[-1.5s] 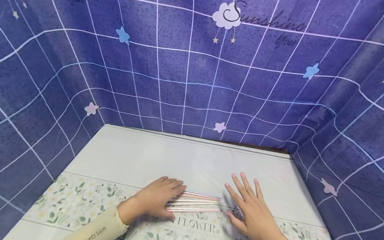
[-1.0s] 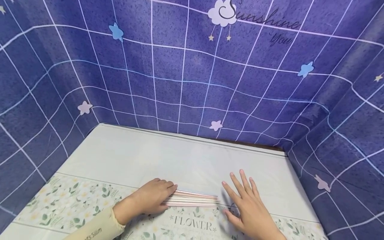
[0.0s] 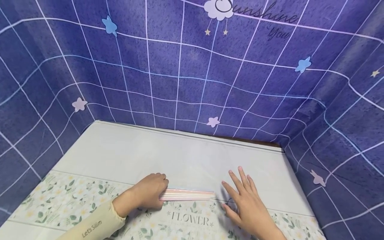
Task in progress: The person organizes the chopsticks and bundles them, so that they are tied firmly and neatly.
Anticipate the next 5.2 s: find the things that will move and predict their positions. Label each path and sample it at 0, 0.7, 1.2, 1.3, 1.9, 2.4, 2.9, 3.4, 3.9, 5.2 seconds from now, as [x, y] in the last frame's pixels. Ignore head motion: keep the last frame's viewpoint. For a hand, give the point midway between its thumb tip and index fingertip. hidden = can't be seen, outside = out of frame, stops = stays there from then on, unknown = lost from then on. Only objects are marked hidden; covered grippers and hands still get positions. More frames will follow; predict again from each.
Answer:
bundle of pastel chopsticks: [184, 195] [184, 195] [185, 196] [185, 195] [189, 197] [193, 195] [196, 195] [198, 193] [197, 193] [201, 189]
left hand: [159, 196] [160, 196] [161, 197] [161, 197] [169, 198] [170, 197] [175, 196] [180, 193] [184, 194] [175, 169]
right hand: [218, 194] [217, 195] [217, 196] [217, 196] [217, 195] [219, 186] [215, 190] [211, 196] [202, 198] [211, 194]

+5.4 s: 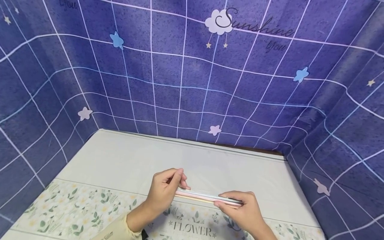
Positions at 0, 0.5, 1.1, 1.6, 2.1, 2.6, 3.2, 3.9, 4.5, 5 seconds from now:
bundle of pastel chopsticks: [205, 197] [204, 198] [203, 199] [202, 201] [204, 200] [202, 201] [202, 203] [199, 199] [196, 193] [195, 192]
blue rubber band: [229, 216] [229, 216] [229, 216] [229, 216] [229, 216] [232, 215] [233, 213] [225, 198] [218, 201] [217, 199]
left hand: [180, 176] [183, 179] [183, 199] [188, 200] [185, 197] [180, 199] [180, 201] [179, 197] [178, 193] [178, 192]
right hand: [213, 200] [211, 201] [213, 195] [219, 189] [224, 186] [229, 211] [230, 208] [227, 198] [218, 219] [218, 217]

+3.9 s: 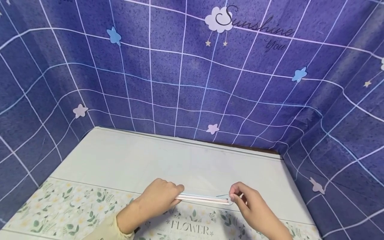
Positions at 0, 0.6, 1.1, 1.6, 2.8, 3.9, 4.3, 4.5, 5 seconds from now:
bundle of pastel chopsticks: [197, 199] [194, 192] [193, 191] [194, 189] [194, 195] [191, 185] [188, 182] [189, 184] [191, 189]
blue rubber band: [224, 198] [217, 201] [217, 199] [219, 196] [217, 199] [219, 189] [218, 188] [218, 188] [222, 194]
left hand: [177, 196] [176, 192] [175, 192] [175, 190] [174, 194] [170, 187] [169, 184] [169, 185] [170, 188]
right hand: [225, 197] [217, 219] [216, 217] [217, 206] [214, 200] [214, 202] [223, 199] [218, 201] [219, 197]

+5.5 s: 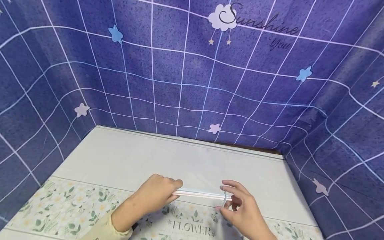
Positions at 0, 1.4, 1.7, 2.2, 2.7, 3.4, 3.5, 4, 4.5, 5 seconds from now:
bundle of pastel chopsticks: [197, 194] [195, 188] [196, 191] [197, 198] [194, 191] [191, 187] [191, 187] [191, 188] [188, 180] [189, 182]
blue rubber band: [225, 197] [223, 191] [224, 195] [226, 203] [222, 195] [221, 191] [220, 191] [220, 192] [216, 185] [218, 186]
left hand: [175, 193] [173, 190] [172, 191] [173, 195] [172, 190] [170, 187] [170, 188] [171, 187] [167, 181] [168, 183]
right hand: [215, 199] [218, 197] [219, 197] [219, 197] [215, 203] [213, 204] [214, 202] [213, 206] [212, 207] [215, 201]

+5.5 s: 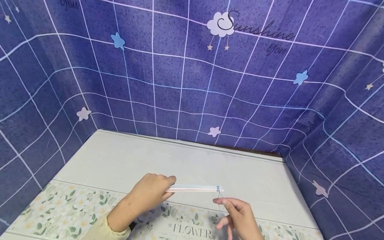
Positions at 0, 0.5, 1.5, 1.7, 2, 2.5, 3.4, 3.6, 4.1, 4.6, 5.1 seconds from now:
bundle of pastel chopsticks: [190, 189] [192, 193] [192, 200] [193, 198] [191, 194] [190, 192] [193, 193] [193, 194] [193, 195] [192, 195] [193, 199]
blue rubber band: [218, 191] [220, 196] [221, 205] [221, 203] [218, 198] [218, 196] [221, 198] [221, 200] [221, 200] [221, 200] [221, 203]
left hand: [168, 188] [169, 194] [169, 197] [171, 195] [170, 193] [169, 191] [171, 192] [171, 193] [170, 193] [170, 194] [171, 199]
right hand: [215, 200] [215, 201] [213, 203] [209, 205] [211, 206] [213, 205] [213, 209] [213, 214] [222, 210] [220, 205] [219, 205]

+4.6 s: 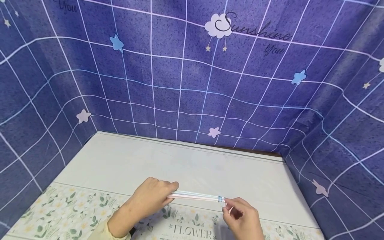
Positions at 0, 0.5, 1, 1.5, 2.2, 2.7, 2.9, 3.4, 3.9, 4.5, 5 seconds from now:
right hand: [220, 205] [219, 205] [216, 202] [214, 209] [220, 215] [221, 213] [219, 211] [214, 208] [218, 206] [218, 206] [222, 206]

